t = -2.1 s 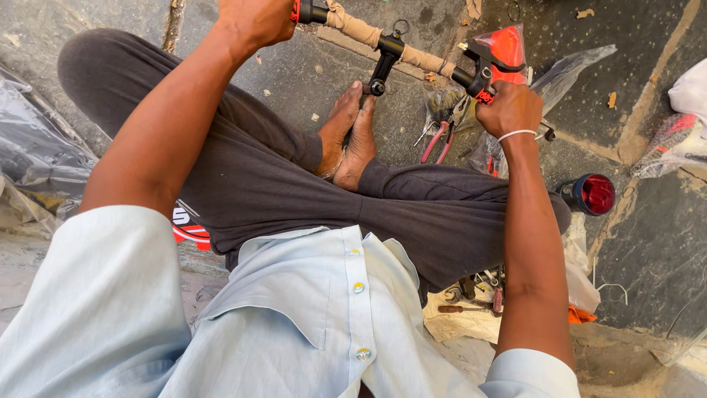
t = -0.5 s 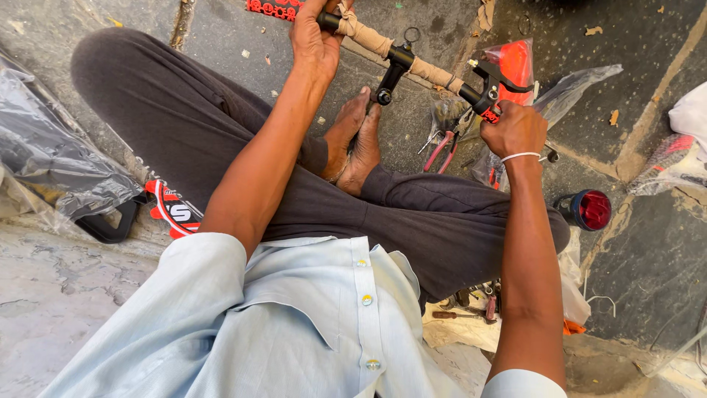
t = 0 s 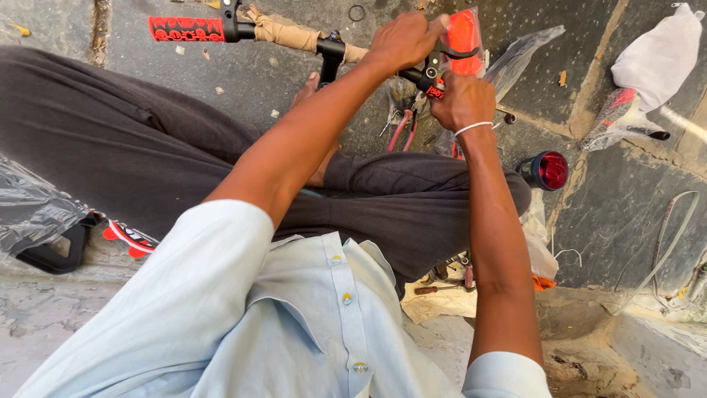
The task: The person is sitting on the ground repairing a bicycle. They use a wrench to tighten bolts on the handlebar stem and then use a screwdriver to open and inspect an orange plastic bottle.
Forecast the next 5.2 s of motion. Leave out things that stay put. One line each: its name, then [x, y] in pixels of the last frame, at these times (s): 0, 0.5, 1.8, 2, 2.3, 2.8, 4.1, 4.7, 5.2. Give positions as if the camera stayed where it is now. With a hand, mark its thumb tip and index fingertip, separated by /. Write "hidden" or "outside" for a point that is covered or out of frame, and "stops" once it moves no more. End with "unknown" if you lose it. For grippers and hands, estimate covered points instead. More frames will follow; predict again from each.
bicycle handlebar with red grips and black stem: [330, 49] [332, 48] [334, 49] [333, 49] [322, 50] [279, 17] [306, 71] [309, 61] [311, 61]
silver ring wrench: [499, 111] [502, 114] [499, 112] [503, 110] [453, 110] [535, 125] hidden [345, 48] hidden
left hand: [440, 17]/[416, 27] [447, 22]/[419, 43] [426, 39]/[417, 24] [336, 87]/[325, 75] [341, 69]/[329, 19] outside [329, 40]/[321, 46] [335, 32]/[325, 41] [332, 23]/[324, 37]
right hand: [435, 98]/[449, 91] [445, 100]/[449, 91] [442, 97]/[448, 86] [418, 100]/[446, 88] [420, 100]/[436, 101] [536, 158]/[529, 116] [337, 83]/[336, 89] [352, 47]/[379, 28] [337, 56]/[335, 67]

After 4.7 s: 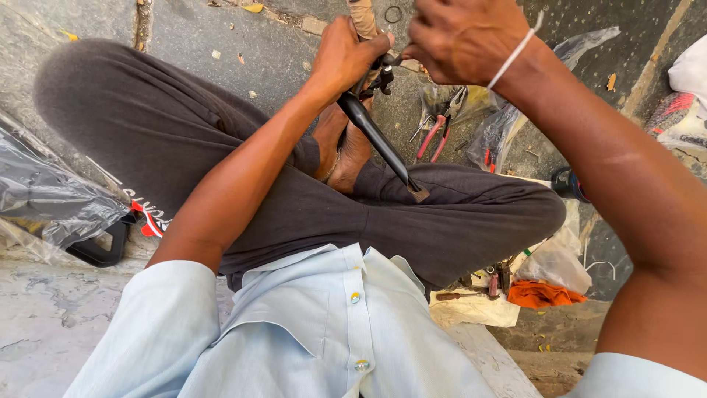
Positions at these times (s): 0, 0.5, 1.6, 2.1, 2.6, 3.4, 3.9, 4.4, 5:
bicycle handlebar with red grips and black stem: [359, 69] [362, 69] [363, 68] [370, 58] [360, 59] [376, 71] [379, 63] [381, 77] [390, 65]
silver ring wrench: [398, 59] hidden hidden [406, 54] [400, 77] [393, 107] [387, 115] [467, 51] [466, 60]
left hand: [387, 41]/[376, 48] [386, 33]/[375, 45] [394, 35]/[385, 38] [391, 34]/[385, 40] [390, 31]/[382, 32] [398, 43]/[394, 43] [403, 44]/[396, 47] [403, 58]/[399, 60] [409, 50]/[404, 49]
right hand: [405, 57]/[434, 39] [389, 65]/[383, 74] [400, 74]/[396, 88] [422, 51]/[447, 43] unknown

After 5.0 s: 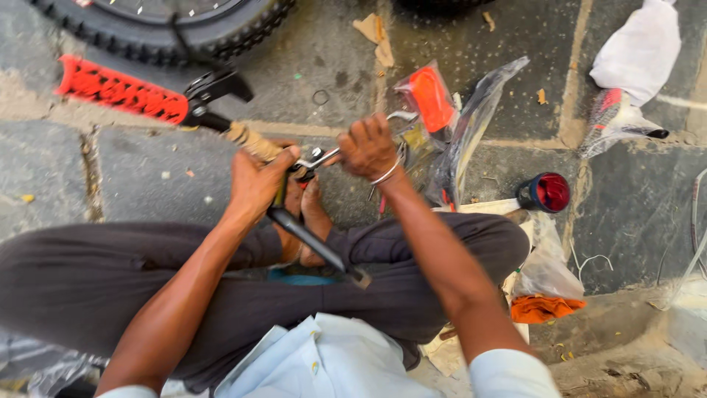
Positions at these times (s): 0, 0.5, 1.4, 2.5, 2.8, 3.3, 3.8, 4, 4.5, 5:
bicycle handlebar with red grips and black stem: [284, 166] [294, 167] [306, 129] [311, 133] [316, 108] [299, 142] [297, 184] [305, 181] [299, 181] [292, 180]
silver ring wrench: [356, 140] [379, 148] hidden hidden hidden hidden hidden hidden hidden hidden
left hand: [295, 150]/[294, 148] [301, 162]/[302, 147] [317, 143]/[322, 124] [164, 131]/[158, 140] [226, 133]/[251, 143] [126, 130]/[171, 130] [110, 153]/[174, 143] [106, 131]/[151, 124] [97, 137]/[152, 137] [98, 136]/[140, 141]
right hand: [326, 152]/[347, 140] [364, 171]/[382, 169] [412, 184]/[431, 168] [419, 176]/[429, 173] [405, 196]/[417, 193] [319, 190]/[311, 181] [288, 203]/[278, 202] [294, 203]/[286, 200] [292, 203]/[282, 215] [284, 236]/[271, 214]

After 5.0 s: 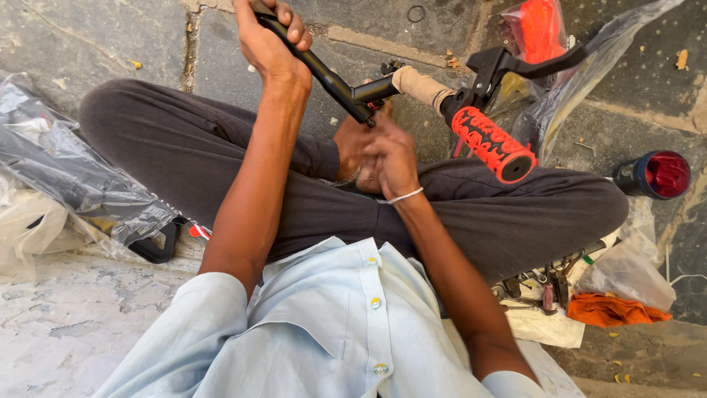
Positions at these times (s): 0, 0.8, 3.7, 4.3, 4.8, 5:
bicycle handlebar with red grips and black stem: [395, 83] [401, 80] [373, 57] [390, 45] stops
orange plastic bottle: [540, 30] [540, 30] [540, 30] [574, 17] outside outside
small clear plastic bag: [536, 30] [536, 30] [536, 30] [573, 15] outside outside
black bottle cap: hidden hidden hidden hidden [605, 68] [604, 82]
long black stem bolt: [370, 123] [374, 123] [447, 87] stops
left hand: outside/[264, 7] outside/[270, 9] [421, 50]/[406, 45] [433, 116]/[429, 102] outside outside
right hand: [372, 144]/[363, 119] [385, 125]/[382, 116] [542, 263]/[542, 263] [554, 43]/[614, 14] outside outside

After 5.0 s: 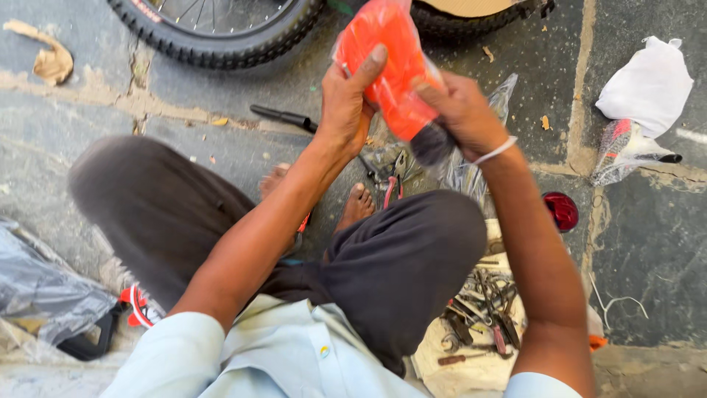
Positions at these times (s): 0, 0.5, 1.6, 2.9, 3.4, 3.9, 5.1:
orange plastic bottle: [389, 69] [305, 118] [253, 136] [269, 139] [278, 139] stops
small clear plastic bag: [391, 73] [308, 122] [255, 137] [273, 147] [286, 154] [283, 158] [273, 154]
black bottle cap: [432, 144] [360, 176] [304, 170] [298, 169] [344, 204] hidden [339, 153]
left hand: [377, 50]/[378, 30] [286, 106]/[297, 89] [223, 125]/[252, 112] [280, 127]/[275, 124] [259, 122]/[285, 125] [271, 132]/[301, 134] [281, 119]/[283, 120]
right hand: [414, 86]/[404, 84] [340, 176]/[350, 149] [322, 178]/[324, 181] [299, 229]/[313, 231] [325, 210]/[341, 206] [303, 169]/[313, 161] [342, 196]/[345, 201]

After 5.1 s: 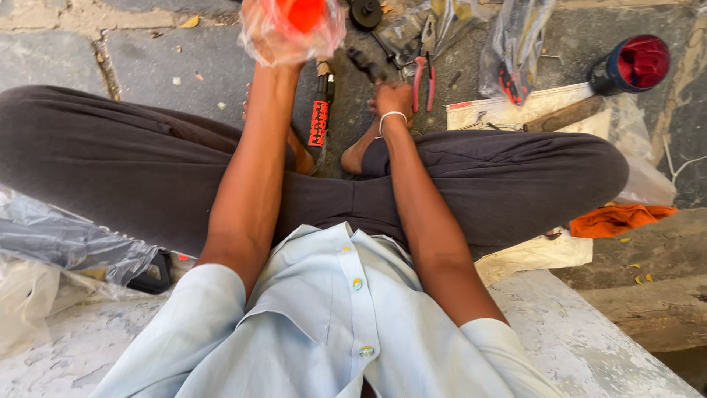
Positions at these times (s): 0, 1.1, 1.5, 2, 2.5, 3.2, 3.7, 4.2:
orange plastic bottle: [298, 13] [374, 29] [334, 21] [320, 28] [325, 45] [389, 74] [373, 85] [374, 44]
small clear plastic bag: [293, 31] [391, 36] [351, 59] [316, 40] [332, 58] [263, 35] [249, 41] [120, 38]
left hand: outside [405, 43]/outside [353, 18]/outside outside [293, 6]/[328, 15] [255, 10]/[265, 18] [231, 11]/[260, 15] [311, 1]/outside
right hand: [383, 77]/[387, 83] [392, 28]/[376, 16] [369, 54]/[355, 54] [387, 54]/[391, 51] [347, 63]/[354, 39] [404, 86]/[408, 93] [388, 92]/[392, 98] [443, 69]/[421, 63]

